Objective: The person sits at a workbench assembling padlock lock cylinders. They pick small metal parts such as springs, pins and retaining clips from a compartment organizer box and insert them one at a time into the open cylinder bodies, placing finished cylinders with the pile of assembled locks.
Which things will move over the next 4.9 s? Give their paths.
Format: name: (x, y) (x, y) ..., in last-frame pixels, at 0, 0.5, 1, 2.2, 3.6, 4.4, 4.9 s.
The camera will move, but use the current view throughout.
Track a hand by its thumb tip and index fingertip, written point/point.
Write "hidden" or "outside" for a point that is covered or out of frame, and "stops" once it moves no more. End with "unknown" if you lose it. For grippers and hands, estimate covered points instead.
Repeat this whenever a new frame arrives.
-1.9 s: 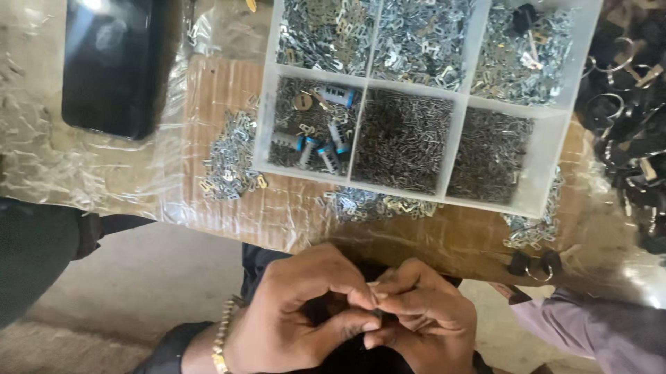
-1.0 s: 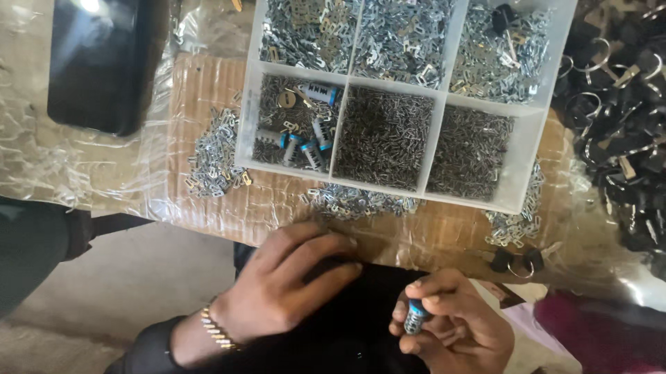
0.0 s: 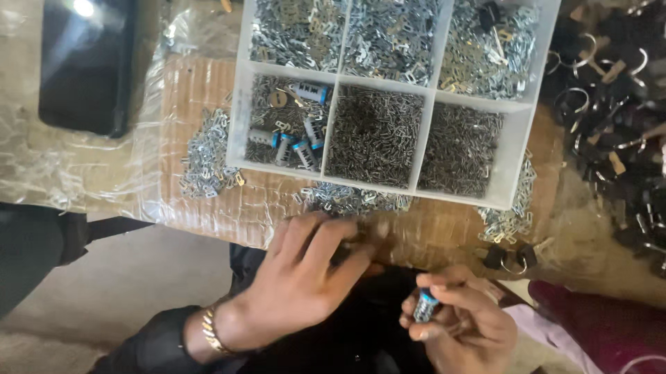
grey lock cylinder with blue cap: (425, 306) (375, 286) (349, 286) (358, 286) (364, 282) (352, 296) (372, 288)
left hand: (365, 269)/(367, 242) (351, 298)/(351, 288) (273, 239)/(258, 215) (294, 243)/(264, 186) (284, 300)/(297, 269) (336, 313)/(340, 297) (279, 256)/(264, 215)
right hand: (410, 323)/(436, 289) (369, 309)/(383, 270) (340, 309)/(353, 266) (355, 303)/(366, 266) (358, 304)/(376, 256) (355, 323)/(363, 291) (368, 307)/(381, 265)

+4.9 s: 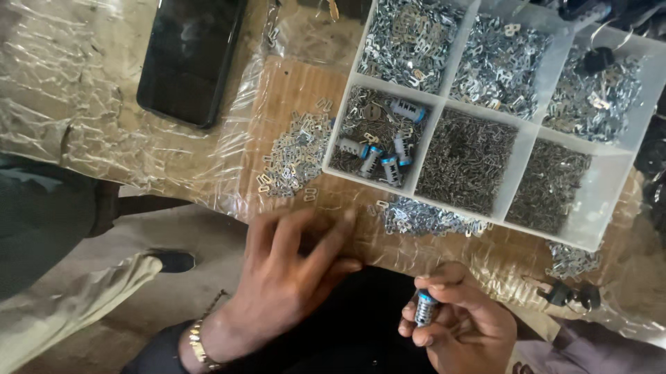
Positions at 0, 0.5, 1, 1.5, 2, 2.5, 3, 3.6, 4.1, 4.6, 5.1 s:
grey lock cylinder with blue cap: (425, 309) (425, 298) (563, 361) (442, 303) (402, 293) (422, 323) (426, 344) hidden hidden (505, 173) hidden
pair of black-headed keys on a ring: (572, 296) (572, 296) (572, 296) (374, 305) (365, 296) (394, 348) (429, 354) hidden hidden (465, 170) hidden
grey lock cylinder with blue cap: (353, 148) (353, 148) (353, 148) (353, 148) (353, 148) (353, 148) (353, 148) (353, 148) (353, 148) (391, 170) (436, 197)
left hand: (340, 265)/(337, 225) (428, 325)/(442, 313) outside/(577, 362) (401, 317)/(412, 311) (405, 321)/(384, 289) (445, 348)/(444, 315) outside/(428, 356) (399, 352)/(389, 340) (378, 325)/(394, 326) (394, 228)/(434, 203) (351, 153)/(370, 131)
right hand: (418, 326)/(435, 287) (423, 321)/(439, 290) (547, 365)/(569, 341) (446, 308)/(465, 293) (401, 299)/(415, 291) (418, 323)/(440, 311) (442, 343)/(439, 338) (465, 337)/(454, 341) (418, 320)/(406, 274) (437, 322)/(447, 263) (486, 230)/(500, 191)

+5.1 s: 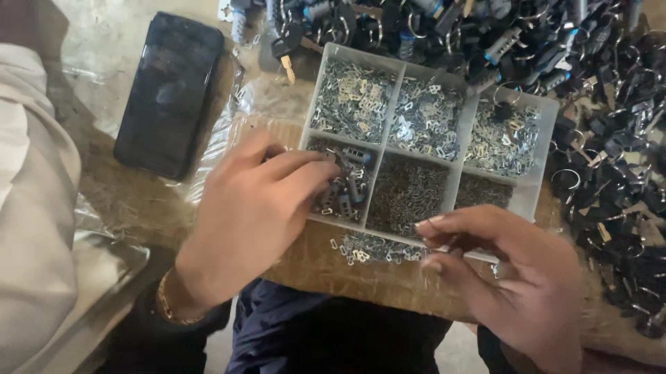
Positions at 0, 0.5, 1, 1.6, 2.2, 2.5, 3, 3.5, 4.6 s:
grey lock cylinder with blue cap: (383, 232) (429, 259) (450, 187) (451, 204) (444, 210) (453, 198) (454, 199) (454, 208) (439, 210)
left hand: (313, 196)/(328, 176) (417, 264)/(426, 243) (391, 215)/(386, 202) (439, 211)/(439, 197) (435, 212)/(427, 197) (416, 202)/(413, 187) (414, 215)/(413, 200) (445, 207)/(444, 193) (434, 214)/(420, 210)
right hand: (434, 257)/(441, 222) (428, 266)/(427, 203) (440, 206)/(450, 165) (444, 215)/(461, 187) (438, 222)/(455, 192) (445, 210)/(463, 178) (449, 212)/(466, 178) (450, 223)/(469, 194) (437, 219)/(452, 202)

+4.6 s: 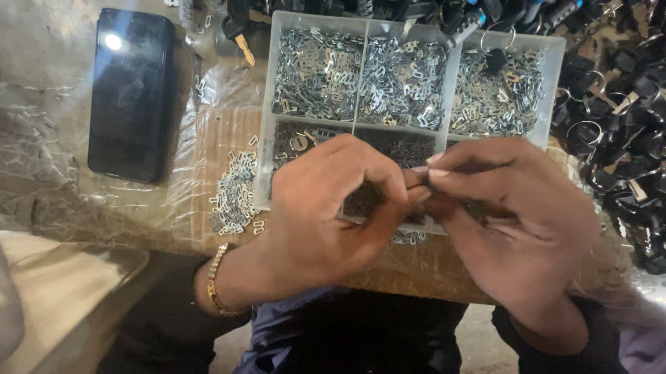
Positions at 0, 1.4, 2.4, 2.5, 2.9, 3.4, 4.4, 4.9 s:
grey lock cylinder with blue cap: (427, 185) (440, 181) (429, 192) (425, 193) (456, 163) (449, 182) (432, 194) (448, 169)
left hand: (417, 191)/(397, 189) (421, 190)/(404, 179) (408, 202)/(388, 198) (412, 202)/(387, 201) (413, 177)/(394, 165) (420, 187)/(407, 170) (362, 235)/(353, 226) (389, 184)/(380, 172)
right hand: (427, 194)/(439, 174) (440, 193)/(455, 170) (439, 206)/(445, 178) (437, 205)/(439, 185) (454, 183)/(473, 136) (449, 192)/(467, 162) (438, 204)/(447, 171) (442, 187)/(462, 142)

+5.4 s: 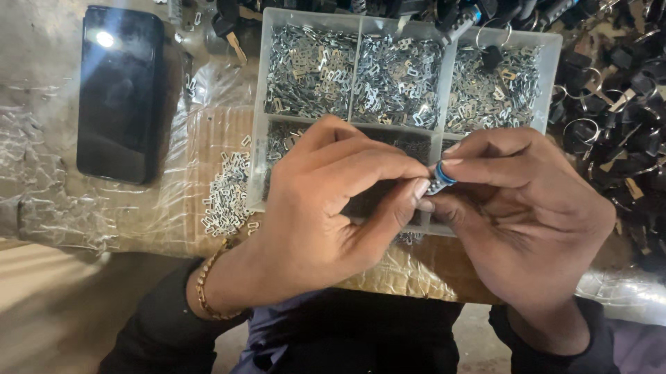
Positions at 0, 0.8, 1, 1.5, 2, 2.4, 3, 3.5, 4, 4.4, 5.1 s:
grey lock cylinder with blue cap: (440, 180) (443, 176) (443, 176) (446, 181) (432, 193) (424, 190) (443, 174) (432, 182) (450, 164) (446, 181) (465, 181)
left hand: (418, 194)/(418, 179) (356, 240)/(348, 241) (345, 250)/(335, 245) (418, 193)/(420, 180) (423, 207)/(409, 181) (430, 198)/(412, 177) (416, 182)/(412, 168) (408, 194)/(401, 177) (404, 176)/(407, 154) (418, 194)/(403, 179) (326, 328)/(333, 320)
right hand: (442, 190)/(455, 162) (438, 189)/(459, 153) (436, 194)/(458, 155) (442, 197)/(461, 162) (432, 200)/(447, 184) (428, 194)/(438, 169) (441, 188)/(461, 153) (437, 194)/(446, 168) (446, 179)/(472, 144) (438, 192)/(464, 165) (461, 204)/(479, 170)

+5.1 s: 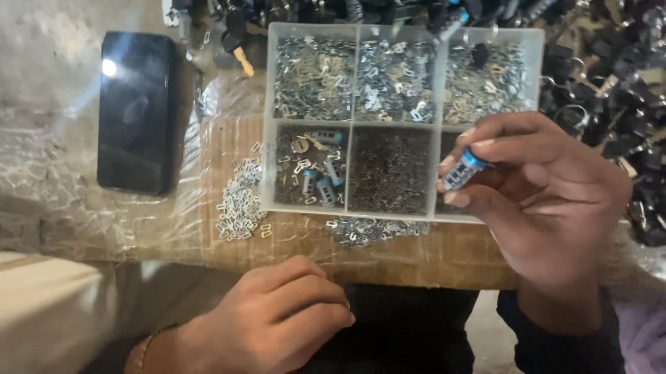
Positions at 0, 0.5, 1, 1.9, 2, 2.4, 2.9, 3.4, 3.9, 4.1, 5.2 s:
grey lock cylinder with blue cap: (464, 169) (575, 332) (515, 336) (612, 310) (610, 333) (522, 360) (408, 330) (359, 329) (385, 307) (397, 312) (365, 338)
left hand: (342, 322)/(348, 311) (548, 250)/(563, 233) unknown
right hand: (463, 191)/(476, 157) (549, 346)/(599, 332) (503, 350)/(539, 328) (587, 325)/(639, 304) (586, 344)/(642, 321) outside/(549, 347) (416, 332)/(404, 299) (360, 350)/(358, 310) (384, 329)/(394, 289) (396, 333)/(405, 291) (370, 352)/(370, 318)

